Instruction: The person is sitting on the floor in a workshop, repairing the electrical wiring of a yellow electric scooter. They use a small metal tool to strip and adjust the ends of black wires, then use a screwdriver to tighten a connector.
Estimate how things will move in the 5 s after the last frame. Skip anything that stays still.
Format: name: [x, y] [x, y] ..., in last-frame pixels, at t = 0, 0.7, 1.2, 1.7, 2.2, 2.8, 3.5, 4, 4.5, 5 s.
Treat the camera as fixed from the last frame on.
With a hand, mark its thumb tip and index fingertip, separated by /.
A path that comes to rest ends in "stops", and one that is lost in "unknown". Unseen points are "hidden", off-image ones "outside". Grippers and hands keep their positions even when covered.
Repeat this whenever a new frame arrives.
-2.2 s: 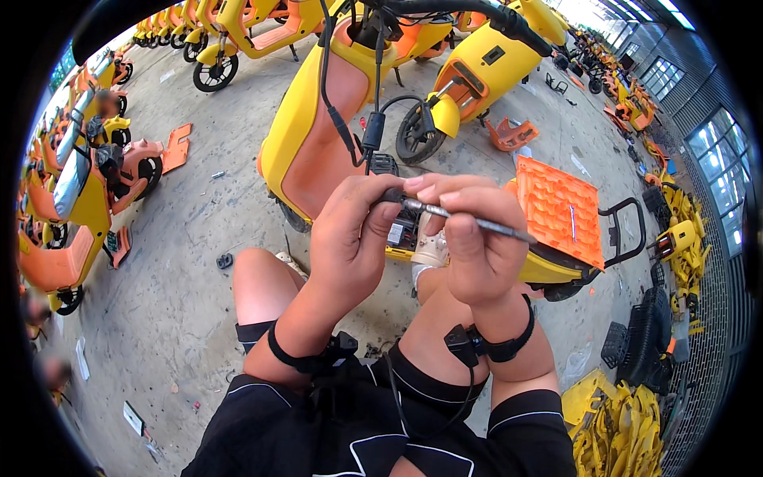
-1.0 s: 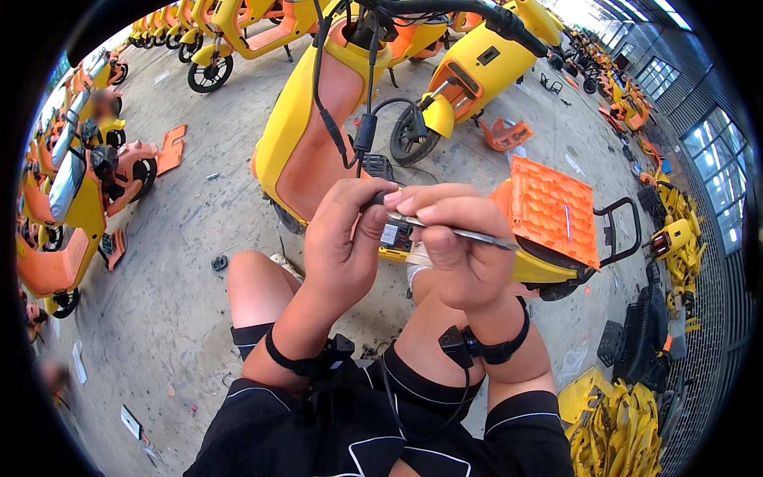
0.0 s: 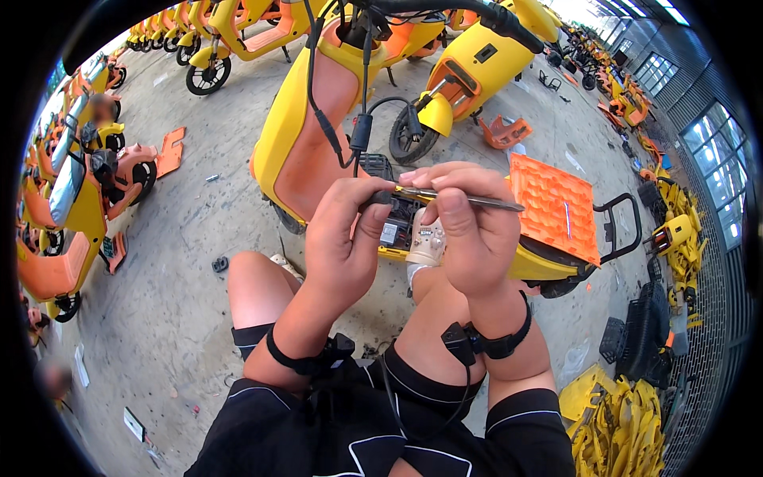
small metal tweezer-like tool: [460, 198] [458, 217] [460, 190] [460, 191] [477, 196] [468, 164] [582, 200] hidden hidden hidden
black cable with connector: [381, 197] [378, 195] [373, 198] [361, 211] [348, 214] [330, 218] [335, 221] [331, 219] [318, 212] [355, 196]
left hand: [384, 205]/[386, 187] [385, 202]/[386, 185] [375, 205]/[382, 186] [364, 218]/[376, 190] [352, 227]/[359, 191] [318, 209]/[326, 193] [321, 221]/[341, 207] [320, 218]/[338, 205] [310, 214]/[325, 195] [355, 208]/[366, 192]
right hand: [442, 196]/[436, 184] [436, 217]/[431, 202] [443, 186]/[436, 176] [438, 185]/[434, 178] [456, 188]/[451, 183] [451, 149]/[438, 158] [576, 190]/[568, 196] [572, 235]/[583, 231] [579, 225]/[587, 229] [462, 136]/[469, 162]

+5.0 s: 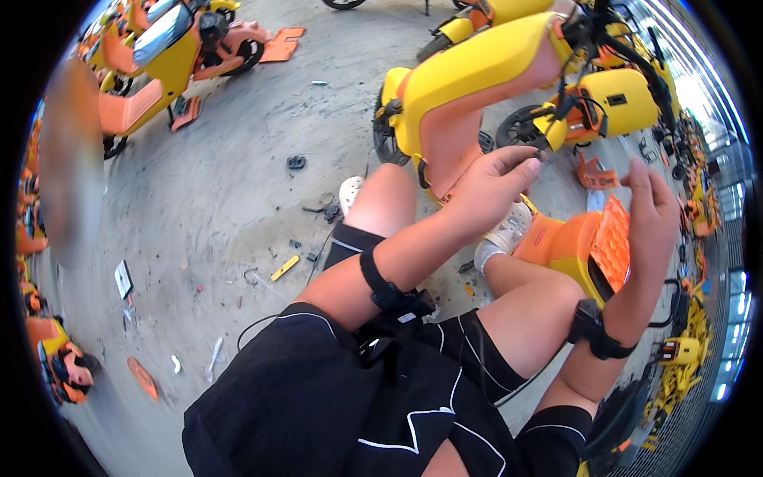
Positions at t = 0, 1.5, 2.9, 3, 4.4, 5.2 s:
black cable with connector: [536, 156] [575, 181] [575, 145] [570, 150] [512, 131] [567, 157]
black-handled flathead screwdriver: hidden [345, 244] [321, 234] [318, 231] [632, 198] [652, 216]
left hand: [538, 165]/[540, 159] [319, 241]/[320, 240] [319, 256]/[322, 248] [317, 254]/[321, 246] [503, 130]/[523, 120] [572, 169]/[574, 158]
right hand: [633, 163]/[622, 183] [583, 165]/[561, 167] [575, 160]/[556, 162] [574, 162]/[556, 163] [628, 175]/[615, 166] [642, 201]/[646, 186]

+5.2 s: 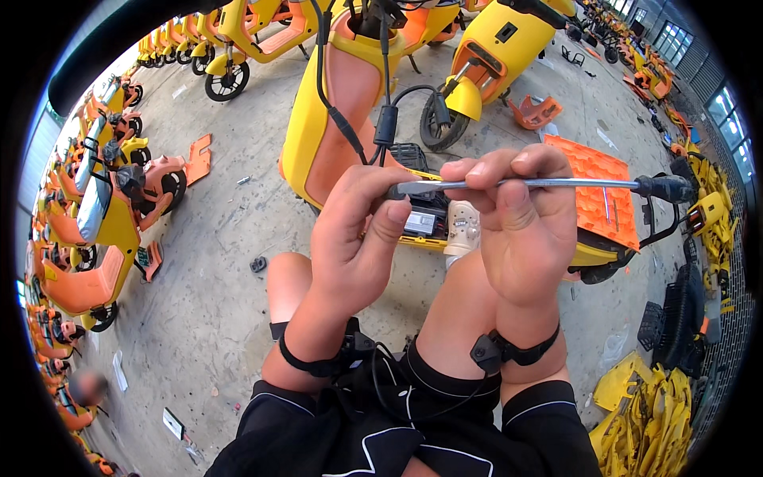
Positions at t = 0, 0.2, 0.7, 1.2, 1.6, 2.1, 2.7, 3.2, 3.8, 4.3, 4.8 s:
black cable with connector: [395, 192] [400, 192] [415, 194] [409, 186] [427, 186] [448, 176] [427, 185] [429, 189] [437, 199] [432, 201] [429, 202]
black-handled flathead screwdriver: [554, 184] [568, 202] [580, 249] [562, 242] [581, 235] [599, 152] [605, 172] [608, 178] [615, 186] [608, 182] [603, 178]
left hand: [406, 203]/[409, 181] [415, 204]/[415, 181] [436, 206]/[432, 180] [430, 198]/[412, 173] [435, 203]/[425, 175] [431, 194]/[430, 168] [412, 201]/[406, 180] [416, 201]/[403, 180] [426, 199]/[422, 176] [416, 197]/[418, 183] [408, 199]/[413, 185]
right hand: [516, 186]/[517, 156] [519, 206]/[526, 172] [514, 222]/[514, 181] [506, 207]/[497, 178] [537, 197]/[536, 169] [475, 186]/[449, 159] [442, 202]/[428, 165] [448, 207]/[421, 170] [456, 214]/[429, 182] [450, 214]/[426, 188] [451, 216]/[423, 187]

